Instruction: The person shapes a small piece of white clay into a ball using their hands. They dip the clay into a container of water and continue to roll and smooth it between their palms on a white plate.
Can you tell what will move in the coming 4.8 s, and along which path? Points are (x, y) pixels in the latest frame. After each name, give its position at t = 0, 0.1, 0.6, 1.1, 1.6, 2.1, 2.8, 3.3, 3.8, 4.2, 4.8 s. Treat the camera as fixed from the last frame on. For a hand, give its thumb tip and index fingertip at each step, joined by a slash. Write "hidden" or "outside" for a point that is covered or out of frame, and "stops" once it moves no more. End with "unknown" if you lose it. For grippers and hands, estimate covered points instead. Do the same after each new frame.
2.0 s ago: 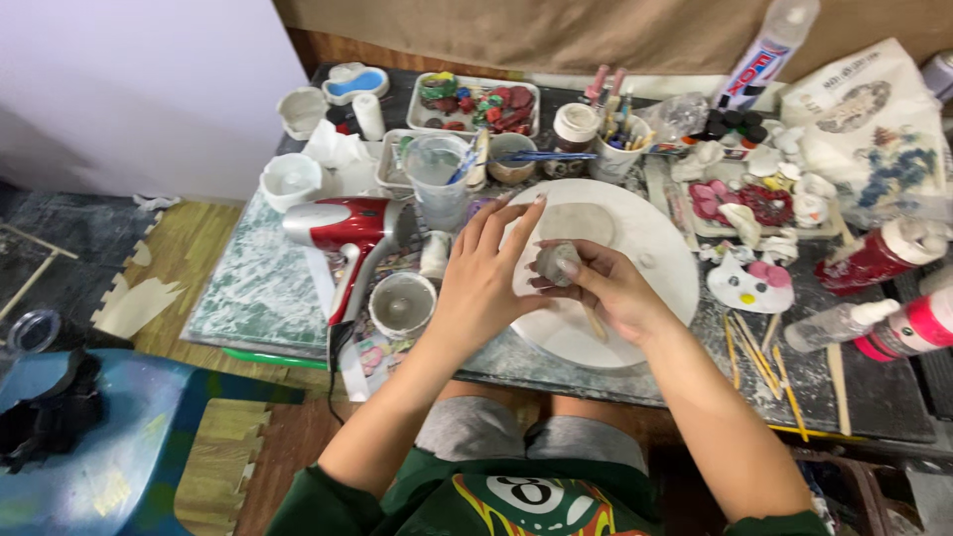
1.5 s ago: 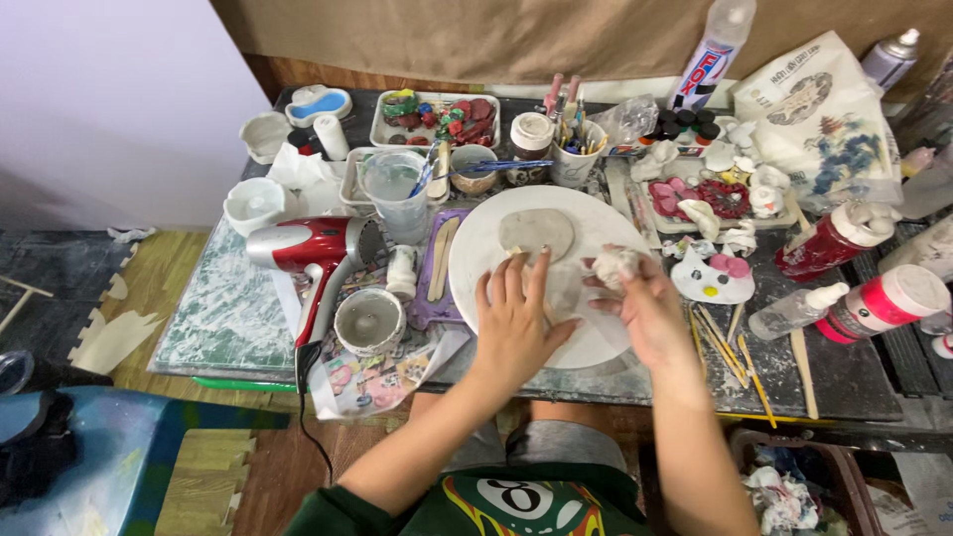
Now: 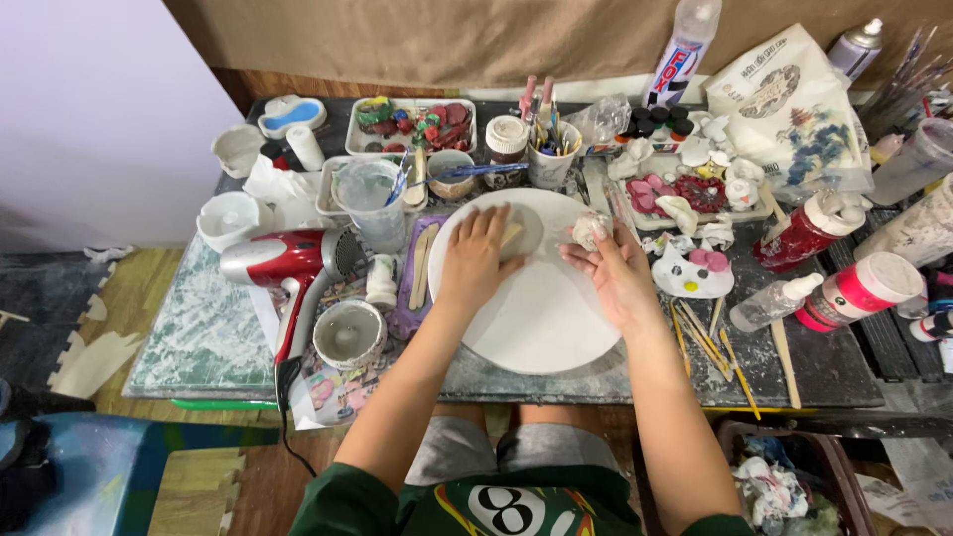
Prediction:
large lump of white clay: (591, 231) (590, 233) (575, 272) (550, 302) (545, 296) (539, 301) (539, 303) (555, 296) (615, 274) (602, 282) (609, 271)
small ball of grey-white clay: hidden hidden hidden hidden hidden hidden hidden (529, 304) (501, 291) stops
wooden sculpting tool with flared tip: (503, 240) (502, 239) (484, 253) stops
left hand: (526, 261)/(502, 205) (526, 257)/(502, 202) (585, 302)/(535, 257) (561, 314)/(554, 287) (562, 305)/(524, 297) (525, 271)/(542, 287) (540, 280)/(519, 279) (526, 273)/(536, 298) (512, 281)/(492, 250) (518, 302)/(490, 249) (519, 298)/(507, 263)
right hand: (603, 230)/(589, 222) (603, 232)/(588, 226) (607, 254)/(568, 262) (579, 269)/(548, 295) (579, 271)/(551, 286) (531, 301)/(537, 269) (548, 285)/(542, 292) (567, 280)/(556, 274) (599, 285)/(633, 247) (591, 306)/(611, 256) (605, 289)/(628, 264)

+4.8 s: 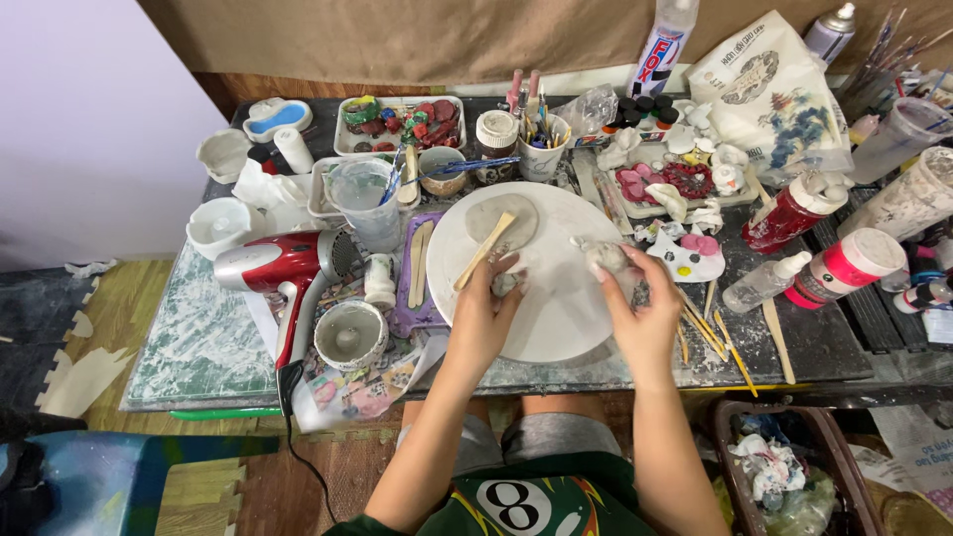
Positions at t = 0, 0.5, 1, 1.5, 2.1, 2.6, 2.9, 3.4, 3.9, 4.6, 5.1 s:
large lump of white clay: (605, 259) (544, 296) (547, 296) (543, 301) (550, 301) (551, 302) (552, 303) (557, 282) (621, 228) (609, 225) (592, 222)
small ball of grey-white clay: (505, 283) (530, 303) hidden hidden hidden hidden hidden hidden (500, 290) hidden hidden
left hand: (517, 291)/(504, 257) (517, 279)/(550, 282) (529, 280)/(536, 268) (519, 293)/(508, 258) (531, 292)/(493, 258) (534, 293)/(502, 258) (535, 297)/(494, 255) (536, 290)/(504, 247) (478, 265)/(508, 252) (568, 289)/(567, 228) (413, 252)/(455, 194)
right hand: (602, 278)/(623, 252) (556, 279)/(558, 278) (573, 281)/(552, 275) (567, 281)/(562, 290) (552, 307)/(548, 272) (552, 299)/(541, 268) (548, 297)/(549, 264) (555, 292)/(557, 261) (611, 219)/(620, 200) (579, 256)/(585, 205) (509, 311)/(522, 249)

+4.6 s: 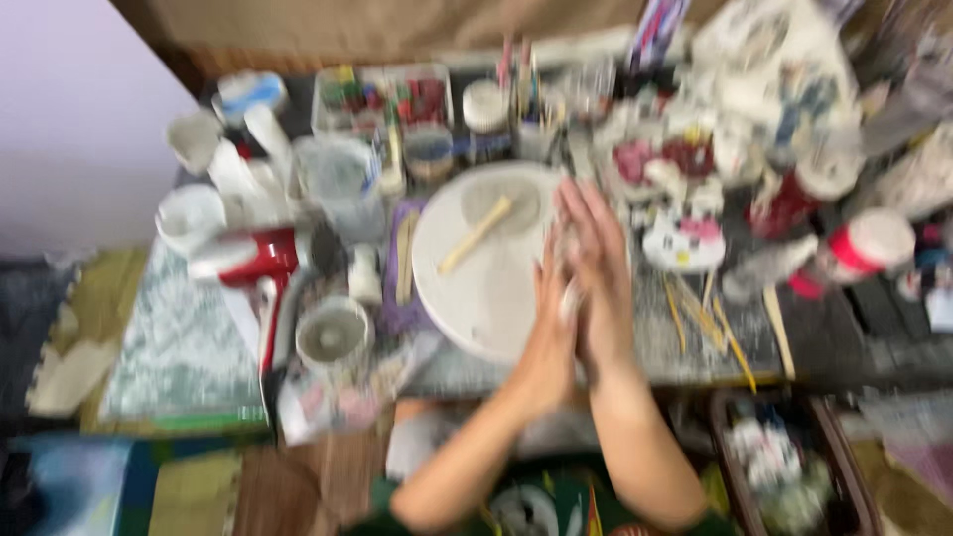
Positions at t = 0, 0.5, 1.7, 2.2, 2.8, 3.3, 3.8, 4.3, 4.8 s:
left hand: (568, 311)/(567, 243) (403, 272)/(448, 207) (491, 294)/(538, 271) (484, 279)/(517, 243) (464, 287)/(496, 245) (474, 295)/(504, 266) (496, 317)/(522, 263) (521, 305)/(554, 282) (467, 275)/(532, 254)
right hand: (579, 275)/(585, 218) (506, 334)/(520, 269) (531, 323)/(533, 233) (473, 404)/(456, 313) (488, 339)/(485, 285) (492, 353)/(468, 279) (516, 373)/(507, 303) (525, 345)/(538, 252) (488, 392)/(476, 319)

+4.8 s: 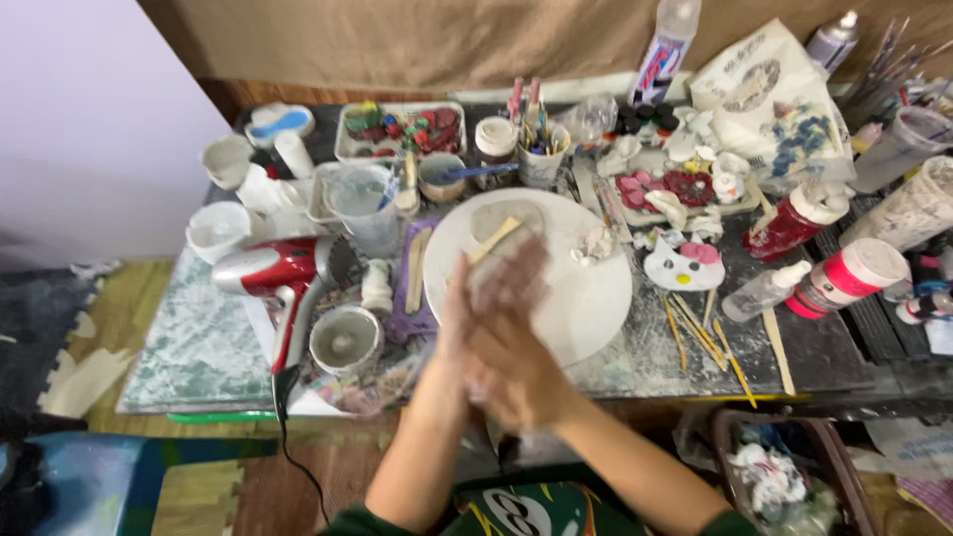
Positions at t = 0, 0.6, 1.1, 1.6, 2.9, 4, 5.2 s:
large lump of white clay: (599, 241) (599, 241) (599, 241) (599, 241) (566, 283) (558, 292) (520, 292)
left hand: (468, 262)/(532, 244) (500, 279)/(563, 261) (501, 268)/(566, 252) (515, 286)/(549, 271) (515, 270)/(536, 245) (534, 280)/(517, 246) (508, 267)/(497, 236)
right hand: (486, 373)/(475, 302) (534, 301)/(552, 240) (521, 354)/(520, 280) (535, 308)/(521, 265) (569, 293)/(574, 258) (550, 297)/(553, 277) (522, 320)/(525, 267)

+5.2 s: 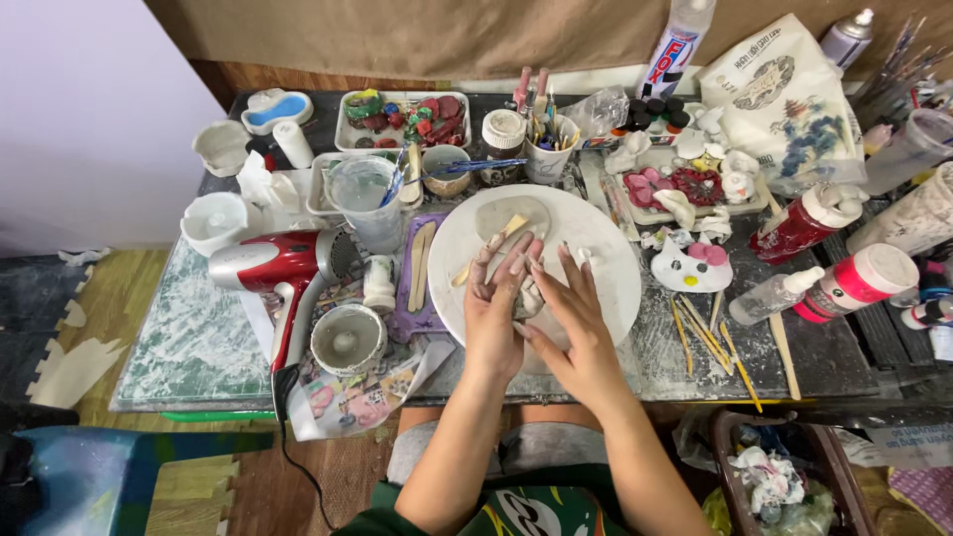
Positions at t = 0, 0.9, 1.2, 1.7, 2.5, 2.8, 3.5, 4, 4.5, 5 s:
large lump of white clay: (530, 295) (543, 281) (548, 292) (549, 303) (542, 327) (543, 327) (615, 229) (593, 225) (542, 204) (542, 204)
small ball of grey-white clay: hidden hidden hidden hidden (519, 292) (500, 293) (460, 291) (449, 288) stops
left hand: (516, 269)/(505, 237) (522, 271)/(535, 264) (529, 272)/(536, 283) (522, 276)/(516, 254) (488, 273)/(523, 266) (518, 276)/(520, 265) (464, 271)/(463, 241) (467, 268)/(466, 257) (417, 275)/(451, 258) (419, 277)/(442, 259)
right hand: (530, 323)/(535, 269) (537, 300)/(547, 257) (536, 311)/(554, 263) (539, 326)/(567, 291) (527, 334)/(561, 294) (536, 340)/(557, 307) (612, 235)/(619, 214) (581, 223)/(589, 190) (493, 374)/(494, 337) (494, 345)/(495, 327)

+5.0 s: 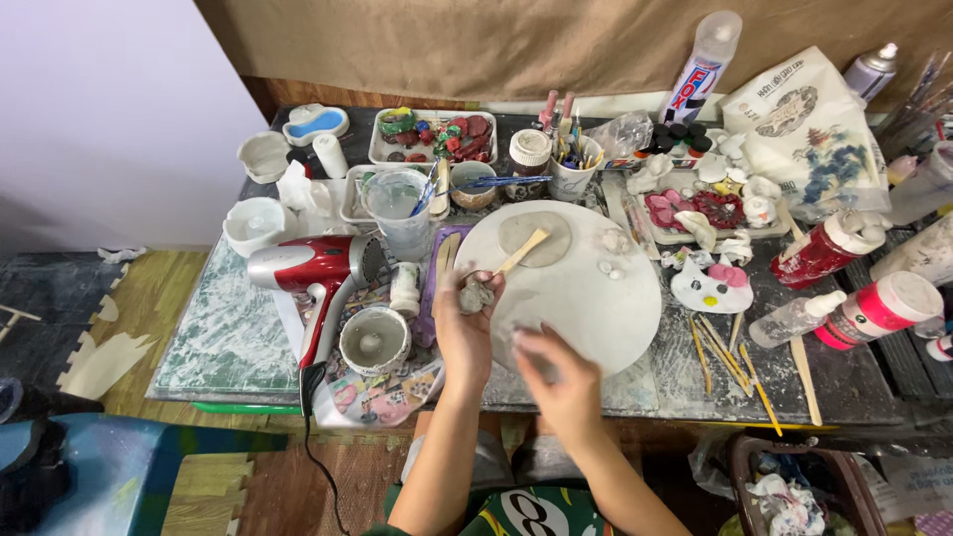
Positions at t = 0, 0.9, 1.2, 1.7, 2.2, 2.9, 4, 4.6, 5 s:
small ball of grey-white clay: (475, 296) (518, 317) (535, 329) (552, 325) (566, 342) hidden hidden hidden (541, 394)
left hand: (445, 282)/(467, 266) (495, 299)/(522, 276) (510, 315)/(503, 257) (506, 291)/(530, 247) (559, 291)/(581, 270) (543, 292)/(559, 253) (507, 269)/(553, 251) (545, 310)/(574, 301) (529, 286)/(563, 270)
right hand: (516, 351)/(518, 333) (548, 327)/(556, 277) (554, 321)/(532, 284) (564, 322)/(592, 262) (573, 344)/(588, 268) (574, 317)/(603, 249) (558, 334)/(561, 281) (546, 398)/(536, 306) (542, 383)/(556, 301)

